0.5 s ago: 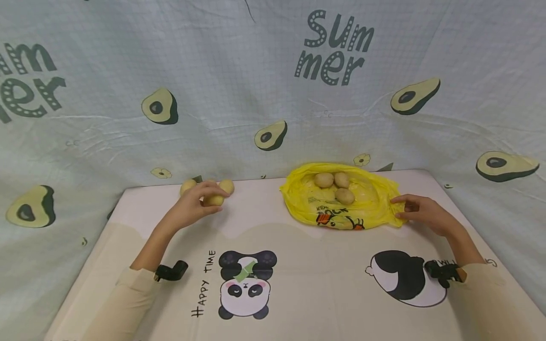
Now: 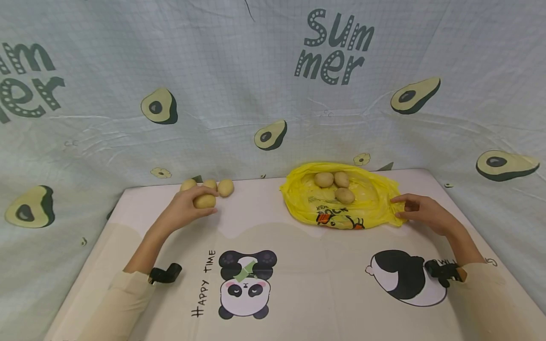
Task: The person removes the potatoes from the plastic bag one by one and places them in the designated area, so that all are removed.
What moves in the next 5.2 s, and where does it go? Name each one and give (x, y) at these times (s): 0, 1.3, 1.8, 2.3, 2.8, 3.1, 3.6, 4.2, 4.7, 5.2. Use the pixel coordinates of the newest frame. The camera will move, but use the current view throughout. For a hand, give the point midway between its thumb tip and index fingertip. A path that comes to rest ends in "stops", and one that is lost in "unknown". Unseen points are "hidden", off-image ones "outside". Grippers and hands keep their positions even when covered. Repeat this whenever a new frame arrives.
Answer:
small yellow potato: (205, 201) (174, 207) (173, 207) (174, 209) (176, 211) stops
left hand: (214, 202) (181, 205) (179, 206) (180, 208) (181, 210) (182, 211) (184, 210) (182, 208) (182, 211) (178, 211)

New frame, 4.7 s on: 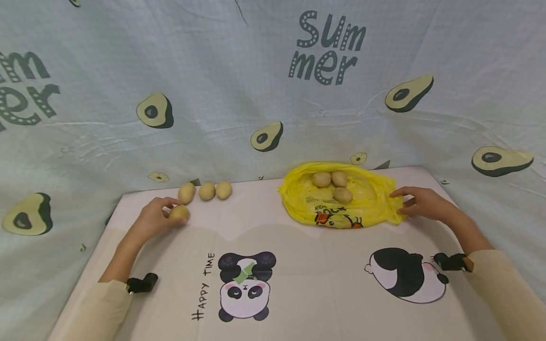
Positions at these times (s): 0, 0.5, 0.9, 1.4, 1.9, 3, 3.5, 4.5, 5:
left hand: (180, 214) (176, 214) (176, 212) (178, 212) (180, 211) (222, 194) (248, 193) (295, 192) (315, 185)

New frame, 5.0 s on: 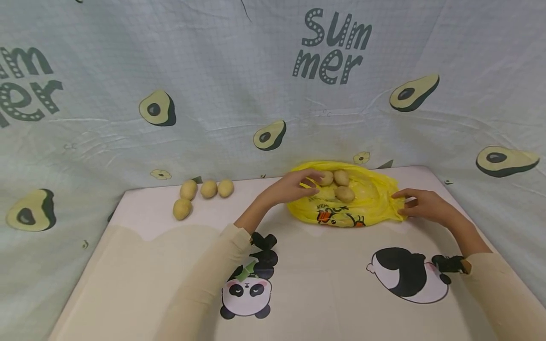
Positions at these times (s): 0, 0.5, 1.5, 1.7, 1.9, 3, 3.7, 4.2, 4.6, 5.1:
small yellow potato: (345, 193) (345, 193) (346, 194) (345, 195) (345, 193) (330, 189) (320, 192) (314, 192) (309, 194) (304, 194)
left hand: (318, 185) (333, 183) (346, 198) (344, 199) (345, 197) (338, 193) (329, 195) (321, 195) (315, 198) (311, 198)

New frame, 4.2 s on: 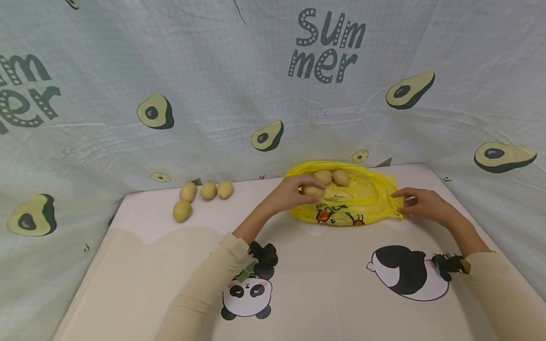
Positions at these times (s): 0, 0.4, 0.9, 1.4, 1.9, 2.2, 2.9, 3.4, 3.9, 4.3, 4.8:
small yellow potato: (312, 191) (308, 193) (302, 194) (295, 193) (281, 194) (272, 195) (261, 197) (245, 198) (227, 201) (220, 200) (211, 200)
left hand: (319, 194) (313, 197) (309, 198) (300, 197) (285, 198) (277, 198) (265, 199) (249, 200) (231, 202) (225, 202) (215, 201)

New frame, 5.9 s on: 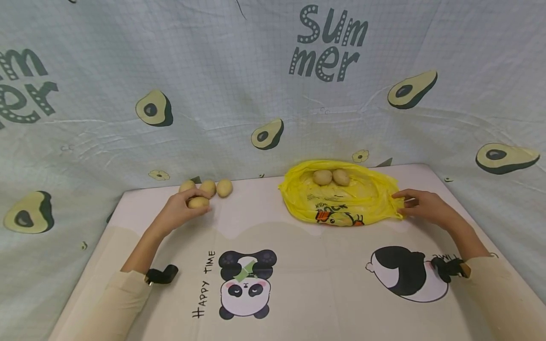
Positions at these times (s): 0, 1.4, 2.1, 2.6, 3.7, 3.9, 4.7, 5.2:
left hand: (206, 203) (206, 209) (201, 211) (202, 209) (204, 208) (206, 201) (266, 188) (293, 186)

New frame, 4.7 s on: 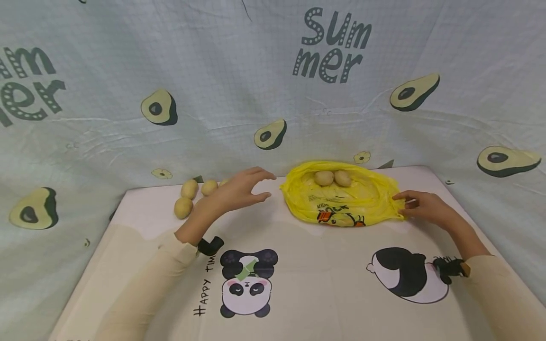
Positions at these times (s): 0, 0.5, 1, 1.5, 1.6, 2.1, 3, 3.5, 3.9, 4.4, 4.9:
small yellow potato: (324, 178) (324, 178) (324, 178) (325, 177) (325, 178) (326, 180) (323, 187) (319, 193) (317, 192) (309, 193) (296, 200)
left hand: (269, 188) (295, 186) (312, 183) (326, 176) (326, 176) (328, 181) (323, 188) (321, 192) (318, 194) (312, 196) (300, 204)

